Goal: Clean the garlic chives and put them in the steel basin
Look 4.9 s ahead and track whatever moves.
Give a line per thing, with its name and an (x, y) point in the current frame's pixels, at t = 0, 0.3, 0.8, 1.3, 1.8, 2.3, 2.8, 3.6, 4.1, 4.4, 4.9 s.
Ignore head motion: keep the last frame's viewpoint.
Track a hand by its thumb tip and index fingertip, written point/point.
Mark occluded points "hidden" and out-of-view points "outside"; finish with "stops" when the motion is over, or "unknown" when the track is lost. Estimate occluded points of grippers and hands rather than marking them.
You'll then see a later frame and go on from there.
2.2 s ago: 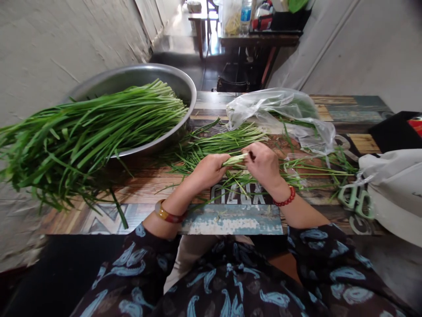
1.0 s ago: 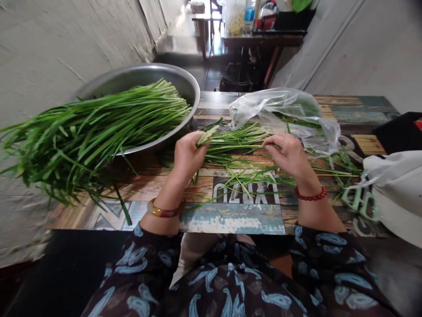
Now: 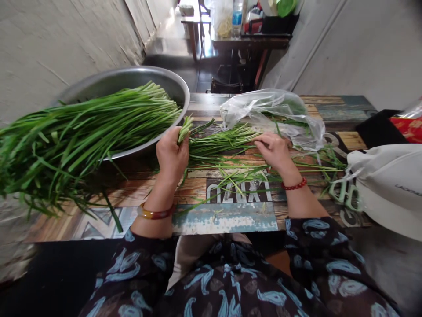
bunch of garlic chives: (179, 141) (190, 147) (190, 146) (193, 150) (203, 154) (202, 151) (199, 147) (209, 159) (196, 147) (179, 143) (190, 146)
left hand: (187, 134)/(189, 139) (197, 144)/(201, 139) (203, 138)/(205, 144) (209, 142)/(206, 149) (222, 151)/(222, 157) (216, 149)/(211, 156) (212, 146)/(210, 150) (231, 160)/(230, 166) (213, 143)/(213, 149) (197, 131)/(194, 137) (208, 138)/(208, 145)
right hand: (256, 142)/(251, 143) (252, 144)/(248, 143) (248, 140)/(247, 145) (244, 148)/(244, 150) (237, 152)/(234, 155) (265, 133)/(260, 137) (258, 139)/(257, 140) (237, 149)/(236, 151) (264, 131)/(260, 131) (255, 144)/(252, 143) (249, 138)/(249, 145)

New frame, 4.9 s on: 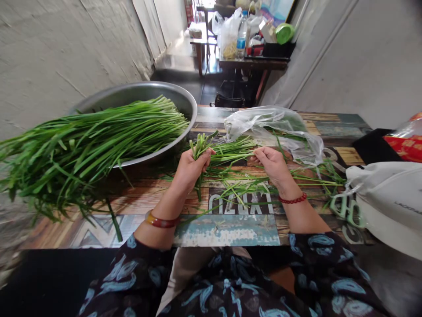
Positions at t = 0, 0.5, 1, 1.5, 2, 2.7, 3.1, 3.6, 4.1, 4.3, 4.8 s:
bunch of garlic chives: (197, 156) (206, 165) (217, 170) (216, 168) (215, 169) (216, 167) (214, 167) (213, 170) (215, 174) (193, 156) (118, 143)
left hand: (215, 150)/(214, 155) (231, 165)/(229, 170) (238, 171)/(226, 179) (230, 169)/(219, 177) (233, 170)/(223, 177) (231, 169)/(221, 176) (230, 168)/(224, 174) (225, 169)/(226, 171) (224, 173)/(229, 173) (206, 144)/(210, 156) (73, 60)/(99, 100)
right hand: (253, 151)/(252, 157) (243, 161)/(242, 168) (235, 168)/(234, 158) (252, 160)/(248, 160) (235, 167)/(235, 170) (234, 167)/(233, 166) (247, 152)/(244, 158) (241, 166)/(241, 169) (240, 168)/(233, 160) (221, 174)/(215, 152) (210, 173)/(211, 156)

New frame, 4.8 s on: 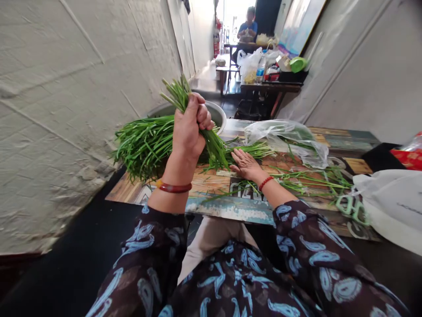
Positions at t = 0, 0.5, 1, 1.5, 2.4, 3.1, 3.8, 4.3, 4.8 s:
bunch of garlic chives: (199, 125) (229, 128) (244, 154) (209, 152) (180, 127) hidden hidden hidden hidden
loose pile of garlic chives: (241, 153) (241, 153) (241, 153) (241, 153) (241, 153) (241, 153) (248, 152) (254, 162) (251, 157)
left hand: (195, 87)/(201, 104) (239, 90)/(238, 106) (258, 139)/(252, 142) (215, 112)/(208, 125) (194, 130)/(189, 116) (254, 195)/(262, 181) (242, 153)/(238, 142) (242, 160)/(243, 159) (242, 157)/(244, 152)
right hand: (231, 167)/(232, 154) (250, 130)/(239, 122) (237, 150)/(237, 162) (242, 204)/(251, 212) (246, 175)/(248, 183) (280, 143)/(275, 146) (266, 159)/(262, 158) (276, 148)/(272, 148) (270, 156)/(266, 153)

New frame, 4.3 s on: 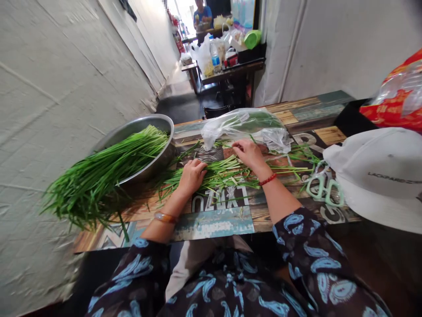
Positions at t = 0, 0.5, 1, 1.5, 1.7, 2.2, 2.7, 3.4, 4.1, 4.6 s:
loose pile of garlic chives: (211, 172) (203, 171) (197, 173) stops
small bunch of garlic chives: hidden hidden hidden (203, 162) (200, 162) (199, 167) (190, 164) (192, 164) (202, 168) (201, 165)
left hand: (205, 171)/(207, 168) (205, 167)/(206, 160) (205, 165)/(207, 158) (206, 162)/(209, 159) (205, 163)/(209, 157) (207, 164)/(208, 171) (193, 159)/(196, 162) (196, 159)/(200, 165) (212, 165)/(212, 171) (205, 163)/(207, 165)
right hand: (234, 149)/(231, 149) (231, 158)/(228, 156) (231, 152)/(231, 156) (226, 159)/(226, 161) (221, 160)/(220, 163) (236, 141)/(237, 148) (233, 156)/(234, 158) (231, 150)/(232, 152) (222, 155)/(223, 156) (231, 159)/(229, 160)

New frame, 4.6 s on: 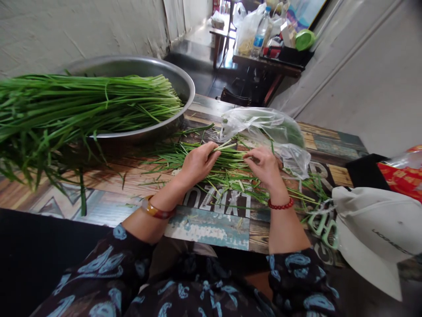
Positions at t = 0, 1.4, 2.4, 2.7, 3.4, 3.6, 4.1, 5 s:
small bunch of garlic chives: (212, 152) (217, 159) (212, 153) (212, 155) (200, 143) (201, 144) (200, 146) (216, 159)
left hand: (219, 152)/(217, 155) (225, 162)/(225, 159) (222, 155)/(212, 165) (222, 156)/(214, 165) (202, 142)/(205, 141) (203, 141)/(205, 142) (210, 142)/(211, 149) (227, 160)/(220, 169)
right hand: (245, 158)/(243, 159) (236, 156)/(234, 162) (255, 145)/(247, 157) (238, 153)/(235, 157) (249, 156)/(247, 160) (245, 166)/(244, 165) (247, 153)/(245, 161) (238, 155)/(237, 154)

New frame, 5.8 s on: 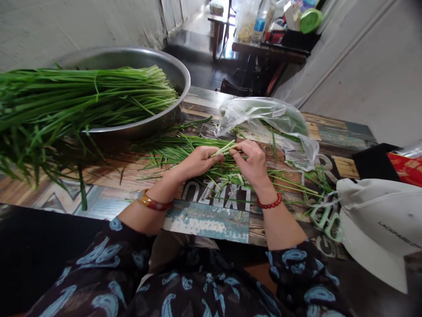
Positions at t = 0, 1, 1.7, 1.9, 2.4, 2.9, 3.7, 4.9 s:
small bunch of garlic chives: (214, 154) (196, 138) (200, 140) (201, 142) (205, 149) (211, 153) (209, 152) (206, 144)
left hand: (227, 155)/(219, 165) (205, 135)/(201, 145) (208, 138)/(208, 146) (210, 139)/(210, 147) (220, 148)/(211, 157) (223, 155)/(211, 161) (222, 155)/(214, 162) (216, 143)/(210, 152)
right hand: (230, 150)/(231, 155) (228, 167)/(228, 166) (244, 160)/(239, 160) (243, 158)/(241, 160) (237, 154)/(234, 157) (243, 145)/(240, 152) (233, 153)/(231, 155) (247, 158)/(246, 160)

